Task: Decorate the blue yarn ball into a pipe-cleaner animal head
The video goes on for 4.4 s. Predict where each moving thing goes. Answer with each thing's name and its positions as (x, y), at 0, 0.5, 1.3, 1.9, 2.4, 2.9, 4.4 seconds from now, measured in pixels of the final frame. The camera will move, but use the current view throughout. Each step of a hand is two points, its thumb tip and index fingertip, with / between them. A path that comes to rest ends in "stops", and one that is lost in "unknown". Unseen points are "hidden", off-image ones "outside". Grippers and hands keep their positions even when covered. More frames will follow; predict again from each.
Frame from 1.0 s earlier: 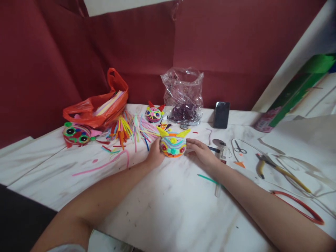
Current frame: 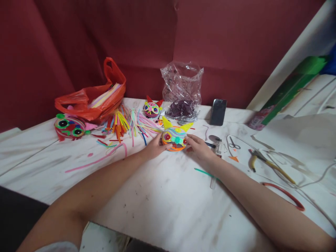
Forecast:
blue yarn animal head with yellow ears: (174, 139) (175, 138) (175, 136) (167, 134) stops
left hand: (173, 145)/(171, 135) (169, 140)/(170, 137) (173, 144)/(169, 135) (177, 145)/(177, 142) (179, 155)/(180, 154) (178, 160)/(179, 162) (154, 129)/(155, 126)
right hand: (184, 137)/(181, 138) (184, 134)/(183, 140) (187, 131)/(183, 139) (181, 143)/(178, 145) (176, 155)/(173, 165) (176, 162)/(175, 162) (186, 138)/(186, 135)

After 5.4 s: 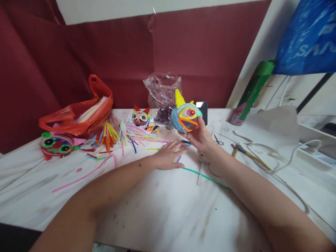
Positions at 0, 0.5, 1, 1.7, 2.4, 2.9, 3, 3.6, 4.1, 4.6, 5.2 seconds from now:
blue yarn animal head with yellow ears: (186, 117) (186, 116) (185, 119) (184, 120) (193, 111) (188, 118) (185, 120) (167, 141) (165, 144) stops
long green pipe cleaner: (206, 176) (206, 176) (206, 176) (206, 176) (198, 178) (128, 141) (130, 140) (143, 143) (123, 149) stops
short purple pipe cleaner piece: (179, 159) (142, 160) (137, 162) stops
short yellow pipe cleaner piece: (153, 149) (142, 154) (131, 159) stops
left hand: (181, 167)/(185, 151) (138, 155)/(143, 155) (168, 181)/(170, 161) (179, 169)/(180, 153) (172, 164)/(171, 169) (108, 146)/(108, 146) (109, 148)/(109, 147) (141, 149)/(141, 149) (164, 156)/(158, 141) (163, 158)/(157, 142) (160, 151)/(155, 141)
right hand: (198, 114)/(187, 114) (199, 112)/(187, 114) (194, 115)/(187, 117) (194, 116)/(185, 117) (206, 107)/(196, 110) (198, 114)/(188, 115) (194, 117)/(185, 118) (170, 139)/(170, 138) (167, 146)/(167, 139) (176, 134)/(169, 138) (177, 134)/(171, 140)

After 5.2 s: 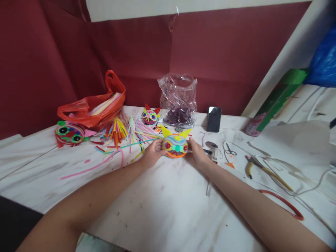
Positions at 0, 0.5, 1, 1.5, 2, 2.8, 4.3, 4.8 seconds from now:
left hand: (169, 152)/(164, 141) (161, 143)/(160, 140) (154, 137)/(154, 136) (199, 210)/(195, 191) (180, 173)/(176, 169) (106, 134)/(103, 138) (105, 138)/(105, 138) (102, 140)/(103, 138)
right hand: (188, 137)/(180, 142) (195, 135)/(189, 140) (200, 135)/(200, 133) (171, 176)/(171, 180) (161, 182)/(161, 188) (155, 186)/(150, 189) unknown

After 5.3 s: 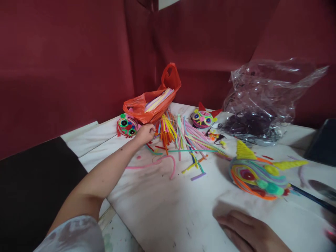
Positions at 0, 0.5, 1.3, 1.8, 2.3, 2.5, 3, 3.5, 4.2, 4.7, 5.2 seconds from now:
long pink pipe cleaner: (154, 163) (154, 163) (154, 163) (154, 163) (154, 163) (154, 163) (154, 163) (156, 162) (178, 155) (214, 206) (198, 191)
left hand: (151, 132)/(155, 131) (166, 140)/(170, 134) (166, 140)/(168, 141) (153, 125)/(155, 128) (147, 126)/(149, 127) (152, 131)/(154, 130) (152, 132)/(154, 130) (167, 159)/(172, 155) (203, 143)/(196, 149) (207, 200)/(200, 203) (187, 183)/(179, 184)
right hand: (224, 229)/(212, 221) (224, 224)/(213, 221) (225, 225)/(213, 221) (224, 226)/(213, 222) (225, 229)/(214, 225) (225, 231)/(214, 223) (225, 227)/(214, 223) (225, 226)/(212, 224) (232, 216)/(219, 212) (231, 218)/(239, 236) (230, 212)/(242, 231)

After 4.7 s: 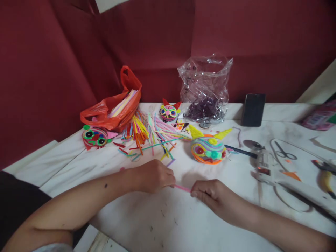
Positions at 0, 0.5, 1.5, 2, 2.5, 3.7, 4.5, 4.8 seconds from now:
long pink pipe cleaner: (178, 187) (166, 178) (161, 177) (159, 173) (152, 170) (164, 149) (161, 148) (160, 148)
left hand: (174, 184)/(170, 188) (155, 176)/(151, 179) (147, 172)/(144, 176) (137, 162)/(136, 167) unknown
right hand: (190, 191)/(200, 203) (192, 187)/(203, 198) (193, 192)/(196, 200) (191, 189)/(199, 198) (193, 191)/(199, 202) (197, 179)/(205, 193) (195, 175)/(201, 182) (197, 176)/(198, 185)

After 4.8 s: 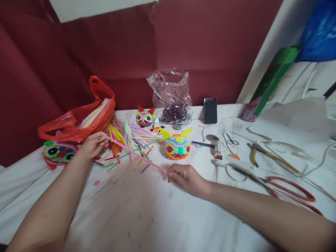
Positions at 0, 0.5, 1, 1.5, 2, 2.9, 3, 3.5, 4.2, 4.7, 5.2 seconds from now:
long green pipe cleaner: (131, 151) (131, 151) (131, 151) (131, 151) (131, 151) (131, 151) (143, 147) (138, 125) (158, 113) (141, 113) (137, 138)
long pink pipe cleaner: (136, 155) (141, 155) (153, 157) (162, 178) (153, 165) (144, 141) (146, 143) (141, 128) (171, 114) (148, 114) (144, 136)
left hand: (109, 138)/(106, 140) (110, 135)/(106, 138) (142, 153)/(142, 149) (161, 175)/(159, 179) (148, 160)/(143, 163) (131, 146)/(131, 147) (134, 149)/(132, 149) (127, 130)/(129, 131) (148, 121)/(148, 122) (136, 115)/(139, 113) (124, 124)/(127, 118)
right hand: (168, 173)/(170, 181) (168, 171)/(174, 178) (167, 166)/(172, 176) (164, 183)/(174, 193) (166, 180)/(178, 188) (168, 182)/(171, 190) (168, 183)/(171, 190) (169, 183)/(169, 190) (169, 184)/(167, 190) stops

